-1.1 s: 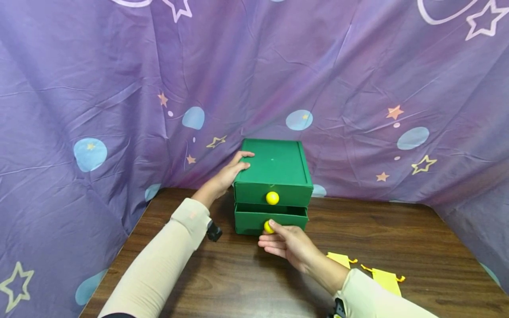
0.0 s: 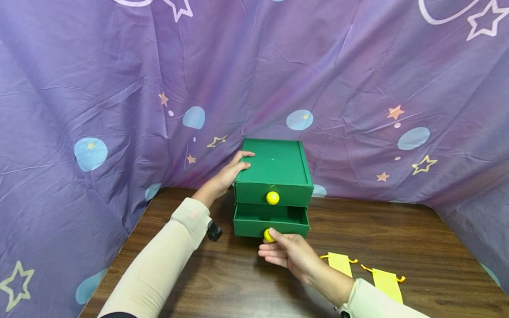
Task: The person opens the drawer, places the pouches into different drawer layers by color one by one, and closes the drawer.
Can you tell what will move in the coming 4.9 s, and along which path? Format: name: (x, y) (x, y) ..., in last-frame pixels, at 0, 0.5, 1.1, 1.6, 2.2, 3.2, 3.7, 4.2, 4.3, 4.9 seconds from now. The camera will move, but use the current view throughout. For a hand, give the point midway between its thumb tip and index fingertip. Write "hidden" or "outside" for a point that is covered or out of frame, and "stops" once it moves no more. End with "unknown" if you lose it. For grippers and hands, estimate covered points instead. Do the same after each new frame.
green drawer with yellow knob: (271, 221) (271, 223) (271, 225) (271, 227) (272, 230) (272, 233) stops
right hand: (272, 234) (273, 236) (273, 241) (273, 245) (272, 252) (273, 258) (273, 259) (278, 259) (280, 259) (292, 262)

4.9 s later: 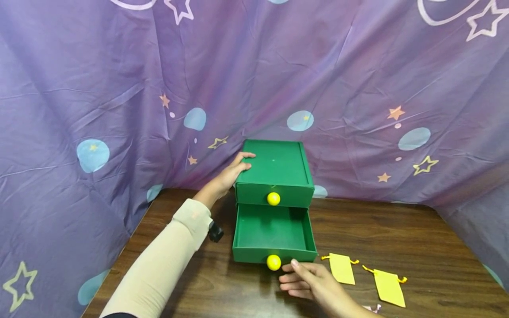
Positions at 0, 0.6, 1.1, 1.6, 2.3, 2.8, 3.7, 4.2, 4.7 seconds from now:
right hand: (293, 262) (305, 266) (312, 269) (326, 264) (338, 263) (345, 260) (346, 259) (347, 263) (346, 264)

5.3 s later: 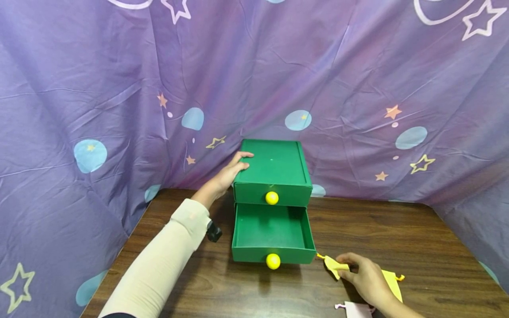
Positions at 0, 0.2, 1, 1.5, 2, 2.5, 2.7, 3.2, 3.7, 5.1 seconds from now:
yellow drawstring pouch: (335, 267) (335, 266) (338, 261) (338, 259) (337, 256) (336, 253) (336, 252) (334, 248) (331, 245) (301, 233)
right hand: (342, 264) (342, 263) (345, 260) (345, 257) (344, 255) (342, 253) (342, 251) (340, 247) (338, 244) (309, 231)

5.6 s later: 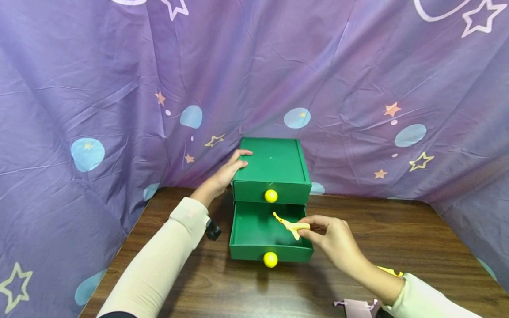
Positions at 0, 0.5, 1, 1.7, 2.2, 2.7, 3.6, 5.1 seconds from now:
yellow drawstring pouch: (294, 228) (289, 227) (282, 228) (270, 229) (263, 228) (258, 230) (257, 237) (260, 237)
right hand: (304, 226) (300, 226) (293, 227) (281, 227) (273, 226) (269, 227) (268, 232) (271, 229)

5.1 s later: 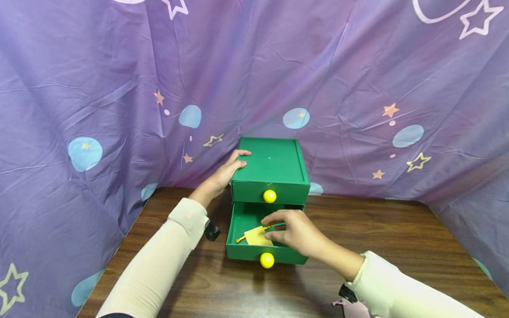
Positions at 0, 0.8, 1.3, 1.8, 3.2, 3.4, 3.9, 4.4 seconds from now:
right hand: (270, 229) (288, 230) (297, 229) (305, 230) (341, 245) (346, 247) (360, 253) (367, 258)

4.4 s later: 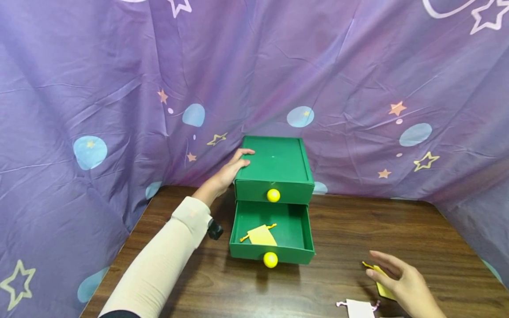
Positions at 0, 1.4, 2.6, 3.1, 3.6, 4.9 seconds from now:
yellow drawstring pouch: (385, 285) (385, 285) (390, 287) (390, 281) (386, 279) (357, 259)
right hand: (372, 259) (383, 269) (386, 272) (387, 264) (379, 259) (343, 239)

